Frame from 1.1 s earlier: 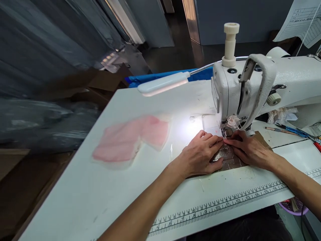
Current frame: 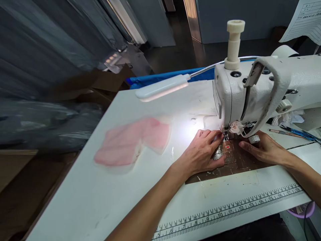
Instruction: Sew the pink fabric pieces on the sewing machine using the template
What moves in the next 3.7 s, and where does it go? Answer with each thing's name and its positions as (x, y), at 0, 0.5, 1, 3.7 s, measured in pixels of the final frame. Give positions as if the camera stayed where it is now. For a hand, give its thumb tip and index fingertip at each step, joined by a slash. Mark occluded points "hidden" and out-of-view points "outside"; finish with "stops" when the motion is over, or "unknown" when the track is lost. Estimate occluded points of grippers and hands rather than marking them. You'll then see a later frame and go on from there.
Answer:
pale pink fabric piece: (215, 130) (207, 124) hidden hidden
left hand: (225, 154)/(223, 140) (217, 133)/(217, 124) unknown
right hand: (240, 140)/(240, 140) (243, 139)/(240, 137) (243, 141)/(239, 144) (241, 147)/(235, 142)

